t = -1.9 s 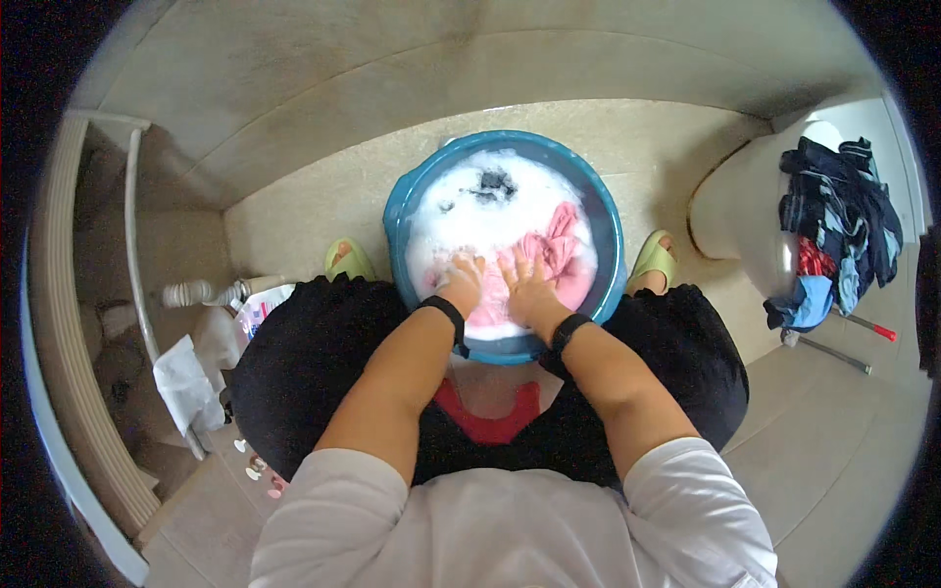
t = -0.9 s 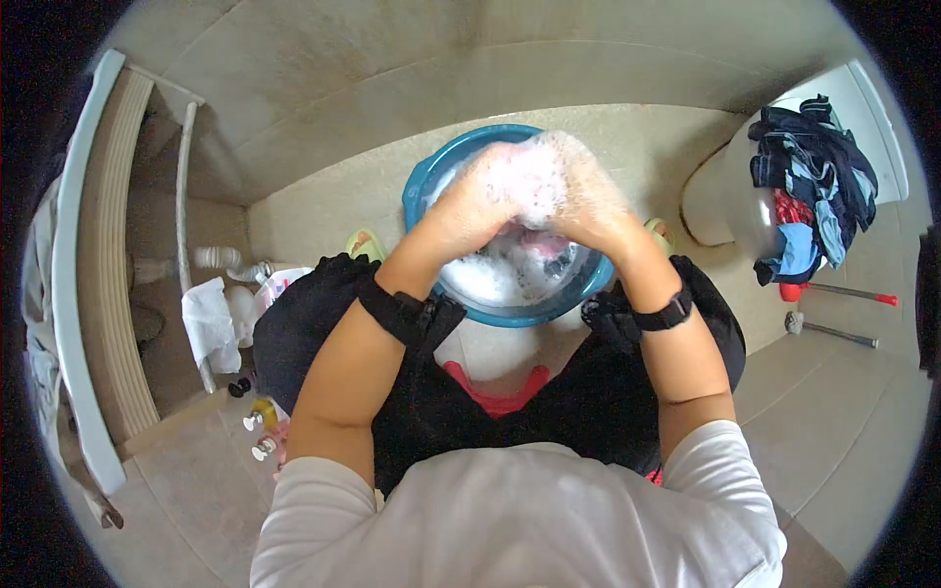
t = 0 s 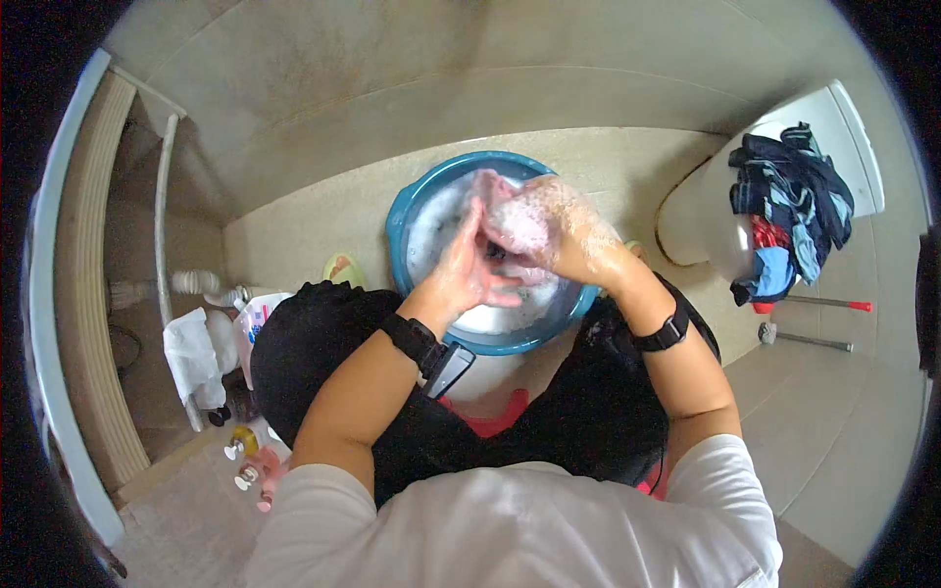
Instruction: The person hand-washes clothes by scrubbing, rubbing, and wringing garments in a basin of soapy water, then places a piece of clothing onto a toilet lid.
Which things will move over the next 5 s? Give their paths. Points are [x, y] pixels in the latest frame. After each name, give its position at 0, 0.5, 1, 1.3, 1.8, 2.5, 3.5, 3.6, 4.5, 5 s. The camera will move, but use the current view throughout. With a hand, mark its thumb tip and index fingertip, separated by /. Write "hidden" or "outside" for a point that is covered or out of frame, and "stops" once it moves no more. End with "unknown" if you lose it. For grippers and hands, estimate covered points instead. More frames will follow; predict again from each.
pink garment: [515, 225] [539, 220] [562, 193] [567, 197] [541, 219] [539, 191] [564, 194] [563, 194] [563, 201] [538, 238]
left hand: [477, 198]/[507, 225] [576, 278]/[554, 166] [547, 250]/[545, 237] [539, 267]/[537, 217] [531, 220]/[531, 185] [561, 238]/[541, 140] [534, 254]/[539, 216] [528, 256]/[532, 213] [519, 209]/[536, 201] [506, 230]/[532, 239]
right hand: [518, 245]/[508, 212] [536, 239]/[542, 183] [576, 182]/[572, 159] [586, 181]/[577, 154] [554, 227]/[563, 190] [541, 210]/[535, 159] [575, 176]/[574, 149] [575, 177]/[574, 155] [638, 169]/[606, 147] [576, 164]/[550, 172]

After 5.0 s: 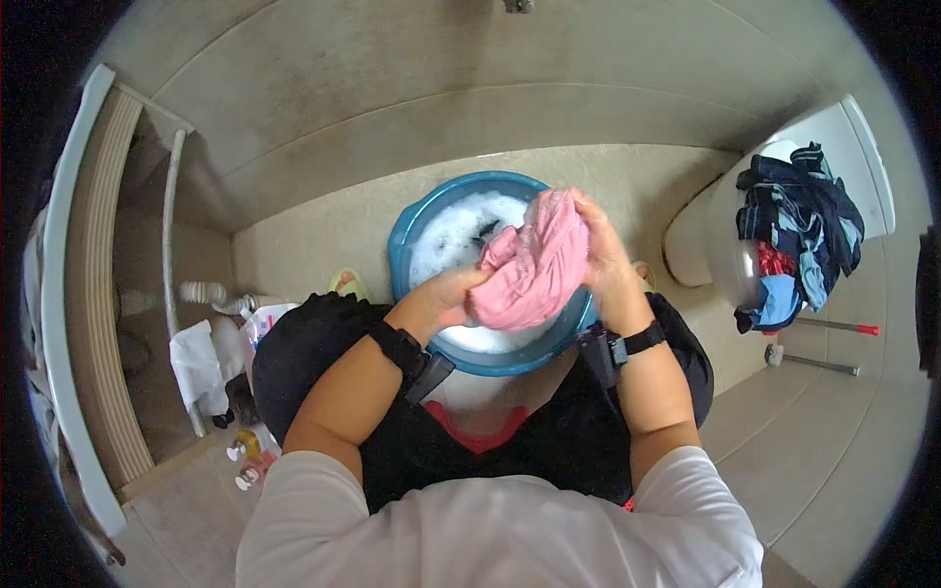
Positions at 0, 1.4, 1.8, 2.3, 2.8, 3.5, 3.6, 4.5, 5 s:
pink garment: [532, 265] [495, 251] [514, 233] [529, 276] [511, 334] [524, 239] [516, 240] [487, 293] [514, 288]
left hand: [501, 256]/[528, 265] [480, 203]/[510, 219] [501, 202]/[493, 191] [532, 263]/[522, 255] [524, 385]/[529, 373] [496, 227]/[501, 236] [491, 214]/[516, 229] [487, 251]/[482, 241] [508, 261]/[520, 241]
right hand: [571, 190]/[545, 199] [508, 251]/[510, 234] [550, 197]/[536, 201] [519, 233]/[497, 237] [484, 304]/[488, 303] [543, 222]/[551, 216] [531, 228]/[540, 221] [504, 264]/[480, 277] [569, 240]/[559, 218]

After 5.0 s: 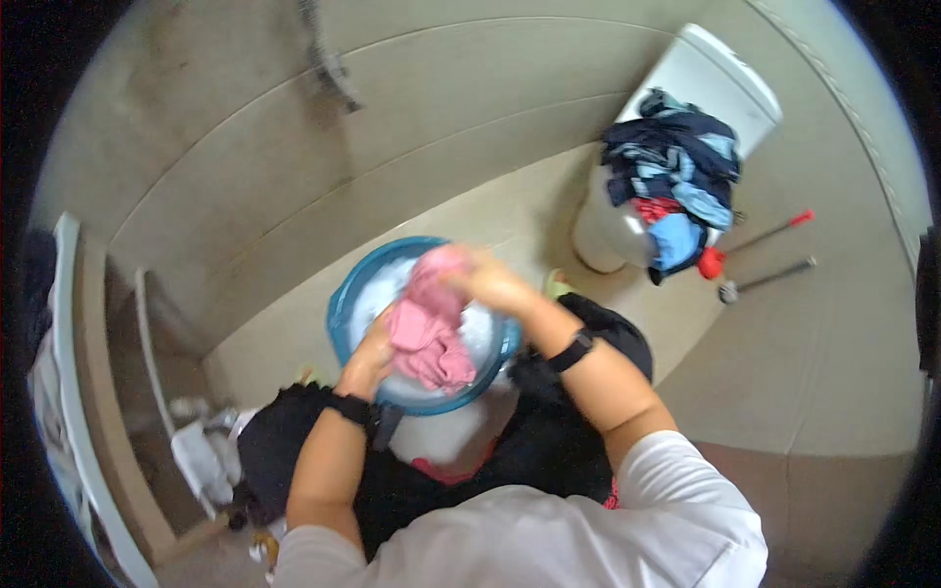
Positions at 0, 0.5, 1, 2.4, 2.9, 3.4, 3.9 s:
pink garment: [431, 323] [454, 290] [730, 108] [702, 152] stops
black garment: [410, 293] [410, 293] [410, 293] hidden [426, 323] [414, 311] [410, 321]
left hand: [422, 305]/[429, 288] [467, 344]/[471, 292] [608, 228]/[596, 154] [439, 336]/[417, 298] [426, 336]/[426, 326] [382, 287]/[402, 285] [410, 301]/[425, 297]
right hand: [456, 270]/[445, 257] [459, 278]/[444, 268] [733, 90]/[730, 65] [502, 276]/[498, 233] [465, 329]/[455, 289] [439, 312]/[419, 281] [398, 302]/[397, 288]

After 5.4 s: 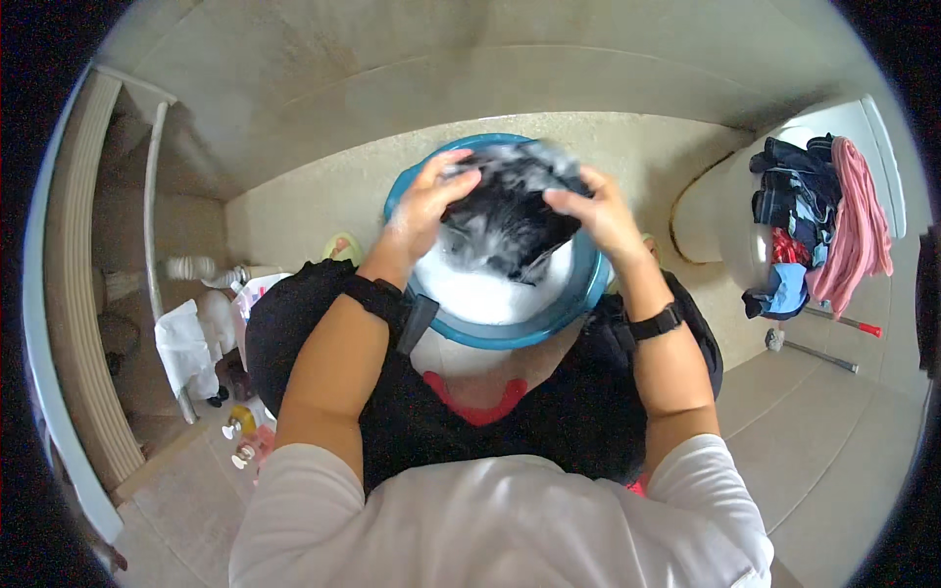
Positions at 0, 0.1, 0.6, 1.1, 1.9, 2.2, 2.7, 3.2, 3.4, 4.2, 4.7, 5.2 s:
black garment: [510, 209] [528, 201] [532, 205] [525, 245] [531, 249] [516, 222] [484, 198] [497, 231] [487, 239] [475, 231] [499, 236] [476, 229]
left hand: [481, 177]/[478, 157] [501, 234]/[464, 175] [486, 172]/[500, 159] [519, 204]/[530, 207] [540, 205]/[543, 211] [485, 240]/[466, 182] [469, 161]/[487, 159] [442, 248]/[445, 237] [437, 282]/[441, 252] [455, 181]/[488, 193] [494, 206]/[510, 212] [452, 174]/[487, 192]
right hand: [537, 203]/[536, 188] [554, 197]/[550, 173] [581, 175]/[585, 149] [520, 188]/[523, 186] [557, 178]/[560, 193] [598, 142]/[567, 151] [518, 256]/[523, 213] [532, 289]/[526, 270] [523, 292]/[523, 251] [482, 239]/[470, 205] [510, 184]/[518, 193] [470, 242]/[472, 212]

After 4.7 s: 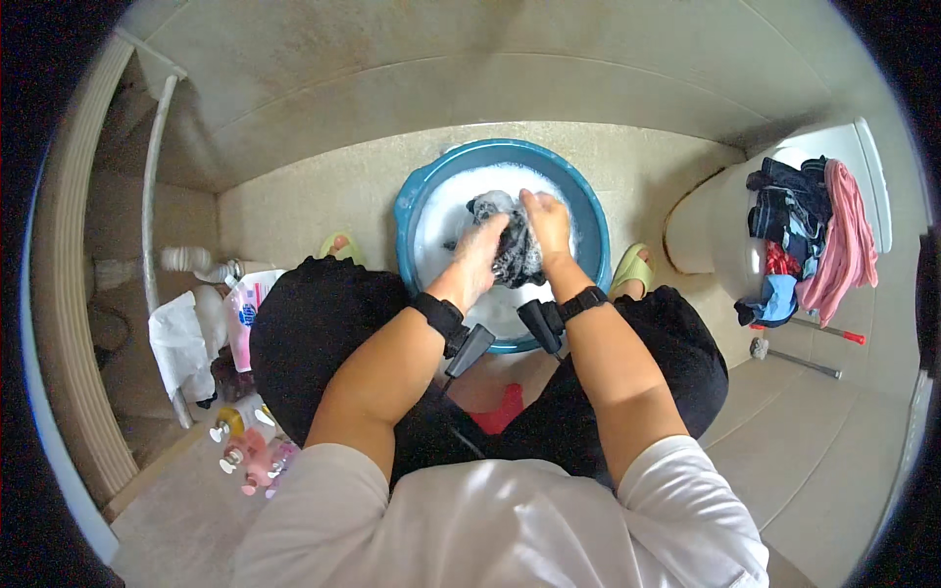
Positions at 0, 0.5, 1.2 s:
left hand: [505, 210]/[521, 217] [468, 176]/[501, 195] [486, 214]/[466, 191]
right hand: [522, 189]/[527, 199] [487, 244]/[490, 214] [572, 221]/[586, 230]

